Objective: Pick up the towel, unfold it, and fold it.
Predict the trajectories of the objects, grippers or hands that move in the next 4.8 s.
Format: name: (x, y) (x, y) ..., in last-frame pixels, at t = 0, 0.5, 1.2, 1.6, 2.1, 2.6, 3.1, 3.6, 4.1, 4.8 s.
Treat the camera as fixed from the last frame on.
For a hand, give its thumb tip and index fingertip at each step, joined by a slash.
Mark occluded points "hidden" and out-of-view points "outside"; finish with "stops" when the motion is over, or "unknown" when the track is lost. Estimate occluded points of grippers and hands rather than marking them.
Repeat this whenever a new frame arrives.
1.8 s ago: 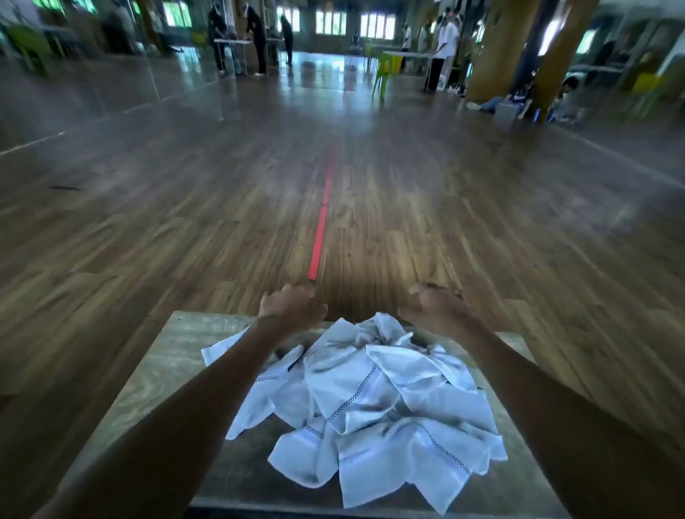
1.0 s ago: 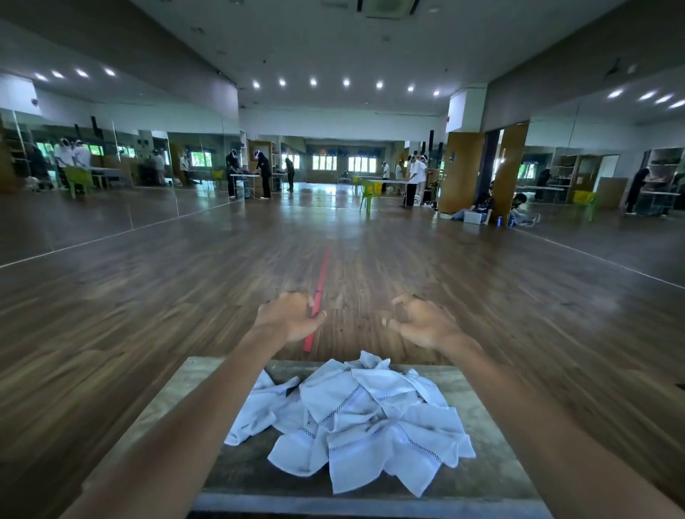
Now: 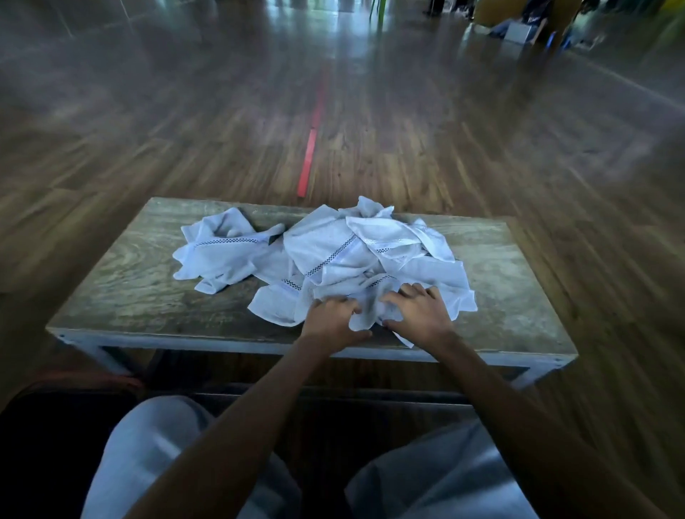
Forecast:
white towel with checkered stripe: (391, 294) (393, 288) (404, 151) (411, 141) (395, 28) (365, 80) (364, 86) (346, 163) (340, 204) (334, 280)
left hand: (369, 332)/(357, 310) (362, 257)/(364, 262) outside outside outside outside outside outside outside (270, 337)/(275, 337)
right hand: (385, 326)/(385, 305) (397, 260)/(397, 260) outside outside outside outside outside outside outside/(463, 6) (420, 324)/(410, 321)

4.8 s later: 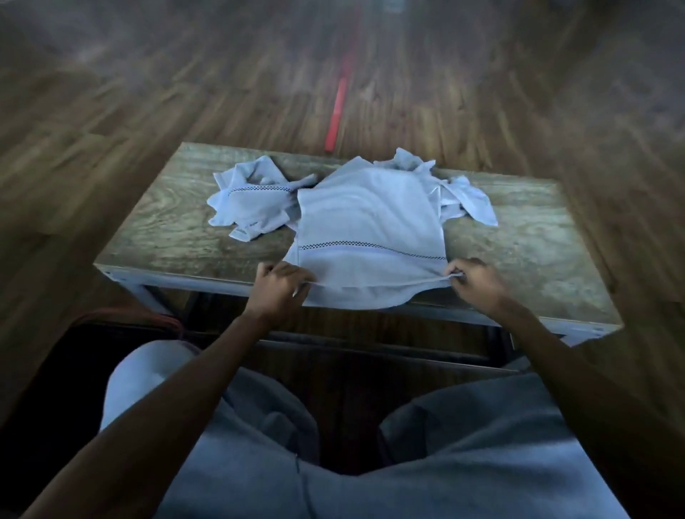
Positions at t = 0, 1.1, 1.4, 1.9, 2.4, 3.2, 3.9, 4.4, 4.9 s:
white towel with checkered stripe: (370, 233) (372, 232) (371, 233) (372, 235) (373, 235) (371, 240) (368, 231) (396, 179) (414, 26)
left hand: (306, 284)/(310, 286) (359, 295)/(360, 292) (347, 296)/(348, 296) (321, 300)/(320, 283) (314, 286)/(311, 286) (319, 320)/(313, 300) (407, 265)/(405, 262) (320, 151)/(320, 155) outside
right hand: (457, 282)/(447, 279) (414, 290)/(410, 288) (457, 291)/(451, 291) (435, 290)/(430, 282) (446, 277)/(442, 274) (441, 319)/(447, 306) (443, 252)/(441, 246) (497, 136)/(490, 133) outside

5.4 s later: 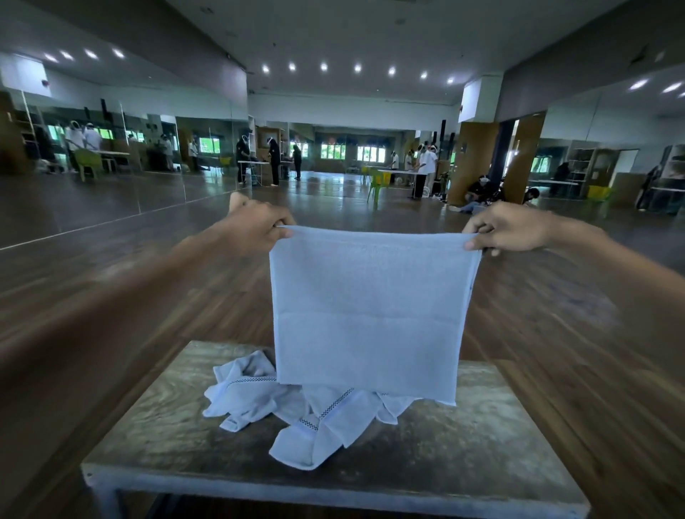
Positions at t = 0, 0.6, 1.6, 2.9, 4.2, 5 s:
white towel with checkered stripe: (370, 312) (359, 385) (357, 423) (359, 401) (370, 440) (360, 451)
left hand: (290, 223)/(291, 229) (297, 315)/(302, 320) (293, 435)/(290, 437) (294, 353)/(294, 353) (301, 399)/(298, 404) (347, 447)/(346, 430)
right hand: (465, 245)/(462, 250) (431, 331)/(430, 331) (426, 429)/(422, 429) (431, 374)/(434, 373) (447, 404)/(443, 403) (374, 446)/(372, 433)

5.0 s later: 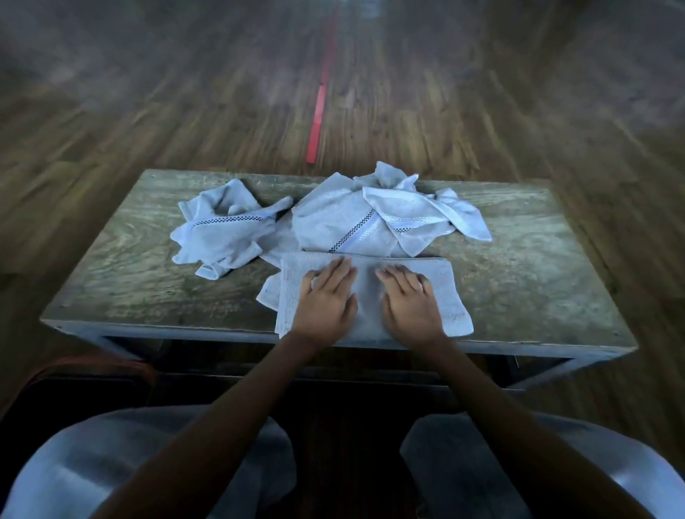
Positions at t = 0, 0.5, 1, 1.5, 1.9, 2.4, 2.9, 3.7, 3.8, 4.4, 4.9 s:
white towel with checkered stripe: (368, 299) (364, 298) (373, 299) (367, 301) (366, 298) (351, 292) (320, 297) (320, 304) (316, 302) (362, 305) (382, 297)
left hand: (352, 296)/(350, 276) (339, 302)/(317, 265) (361, 294)/(349, 276) (474, 345)/(452, 316) (465, 321)/(454, 320) (400, 314)/(396, 305) (298, 319)/(284, 313) (286, 330)/(272, 330) (278, 326)/(267, 324) (313, 262)/(313, 263) (340, 252)/(341, 249)
right hand: (385, 294)/(383, 277) (402, 297)/(407, 269) (458, 268)/(457, 259) (444, 267)/(443, 256) (445, 266)/(449, 264) (439, 241)/(422, 238) (316, 249)/(316, 242) (289, 266)/(277, 254) (290, 261)/(277, 248) (398, 259)/(398, 252) (415, 250)/(417, 246)

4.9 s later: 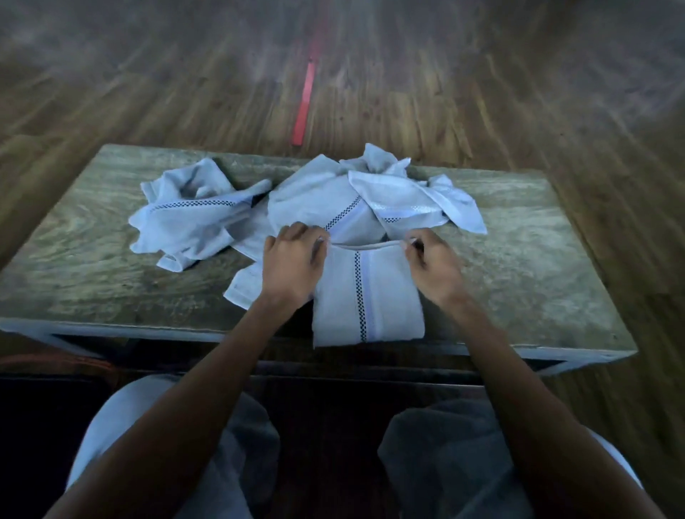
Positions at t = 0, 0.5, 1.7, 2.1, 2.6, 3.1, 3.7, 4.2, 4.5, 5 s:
left hand: (322, 243)/(323, 239) (318, 250)/(322, 251) (316, 235)/(311, 237) (323, 327)/(321, 317) (335, 328)/(338, 331) (332, 329)/(328, 339) (332, 337)/(324, 335) (386, 294)/(379, 261) (386, 287)/(370, 248) (385, 285)/(364, 247)
right hand: (406, 242)/(408, 237) (400, 259)/(402, 253) (335, 300)/(345, 251) (336, 294)/(345, 250) (334, 291)/(345, 248) (321, 291)/(322, 253) (350, 279)/(355, 248) (414, 308)/(415, 313) (405, 307)/(406, 310) (409, 309)/(417, 331)

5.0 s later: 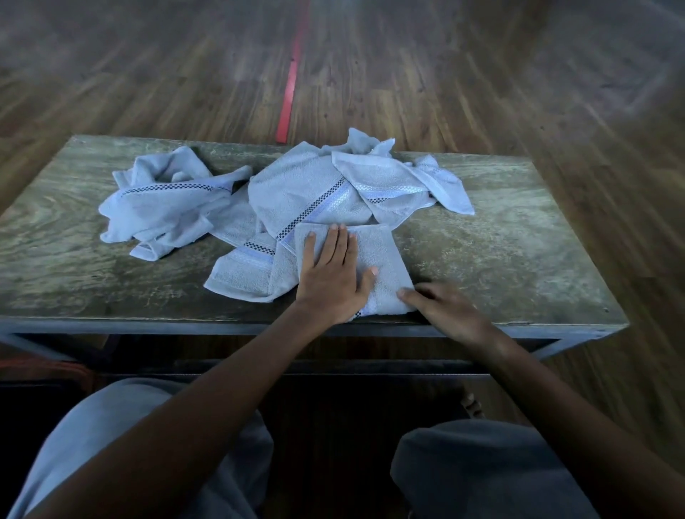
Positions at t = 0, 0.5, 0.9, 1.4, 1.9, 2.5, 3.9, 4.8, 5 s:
white towel with checkered stripe: (353, 270) (354, 272) (348, 275) (352, 273) (354, 274) (359, 275) outside (18, 465) (20, 466)
left hand: (373, 266)/(349, 229) (375, 273)/(354, 233) (352, 272)/(331, 238) (323, 261)/(290, 220) (315, 257)/(295, 247) (317, 251)/(300, 231) outside outside (18, 489)/outside
right hand: (398, 289)/(408, 313) (396, 284)/(417, 314) (364, 266)/(365, 236) (372, 255)/(371, 221) (381, 248)/(397, 256) (400, 249)/(403, 237) outside (36, 433)/(10, 424) (44, 440)/(22, 436)

